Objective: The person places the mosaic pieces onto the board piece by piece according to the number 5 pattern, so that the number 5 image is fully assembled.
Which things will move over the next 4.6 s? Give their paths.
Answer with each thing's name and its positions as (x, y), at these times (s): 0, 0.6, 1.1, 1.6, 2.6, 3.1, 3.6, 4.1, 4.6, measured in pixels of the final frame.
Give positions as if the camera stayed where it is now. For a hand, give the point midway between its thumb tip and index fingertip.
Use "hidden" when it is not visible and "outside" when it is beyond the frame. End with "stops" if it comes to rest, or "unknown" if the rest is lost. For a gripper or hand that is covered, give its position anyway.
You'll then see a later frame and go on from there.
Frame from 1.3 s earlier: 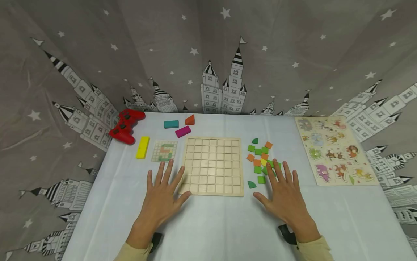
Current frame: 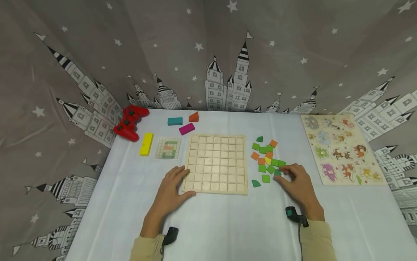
dark green quarter-circle tile: (277, 173) (277, 173) (277, 173) (277, 173) (276, 176) (277, 171) (234, 155) (211, 145) (210, 147)
right hand: (269, 173) (269, 174) (269, 174) (268, 175) (270, 176) (269, 171) (228, 156) (204, 145) (202, 146)

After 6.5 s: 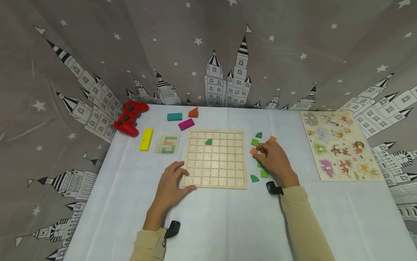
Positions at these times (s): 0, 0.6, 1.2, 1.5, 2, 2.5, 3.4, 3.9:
orange square tile: (253, 152) (253, 152) (225, 149) (210, 149) stops
right hand: (247, 152) (247, 152) (218, 149) (203, 149) (201, 149) (201, 149) (245, 153) (254, 157)

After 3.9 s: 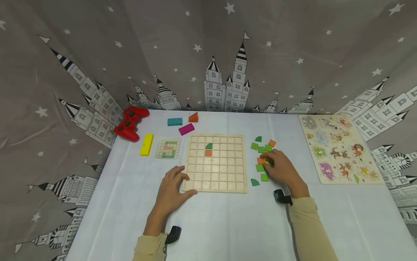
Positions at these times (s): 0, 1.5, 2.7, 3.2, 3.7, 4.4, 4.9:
orange square tile: (261, 160) (241, 155) (208, 159) stops
right hand: (254, 160) (234, 156) (202, 160) (203, 160) (202, 160) (246, 147) (266, 144)

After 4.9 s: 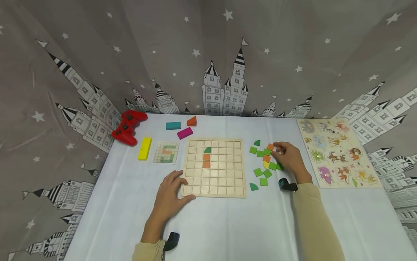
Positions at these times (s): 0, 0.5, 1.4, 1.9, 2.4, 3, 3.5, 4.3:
orange square tile: (270, 147) (270, 147) (268, 146) (237, 156) (215, 165) stops
right hand: (264, 148) (265, 148) (263, 148) (230, 156) (209, 165) (208, 165) (208, 164) (261, 158)

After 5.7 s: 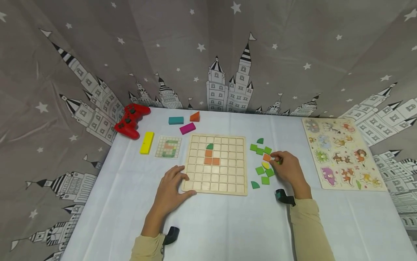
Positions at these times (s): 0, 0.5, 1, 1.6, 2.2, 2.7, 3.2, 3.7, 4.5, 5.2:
orange square tile: (267, 158) (266, 157) (262, 157) (224, 160) stops
right hand: (263, 159) (261, 159) (255, 158) (218, 161) (218, 162) (218, 162) (248, 161) (257, 163) stops

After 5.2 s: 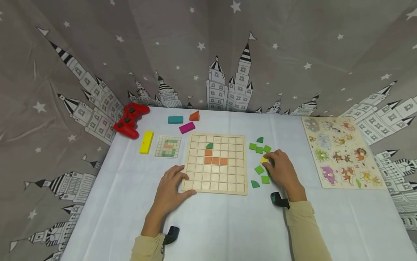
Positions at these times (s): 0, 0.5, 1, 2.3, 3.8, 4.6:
yellow quarter-circle tile: (264, 160) (248, 160) (232, 161) (231, 161) (234, 160) (234, 161)
right hand: (256, 160) (240, 160) (224, 161) (224, 160) (223, 161) (228, 159)

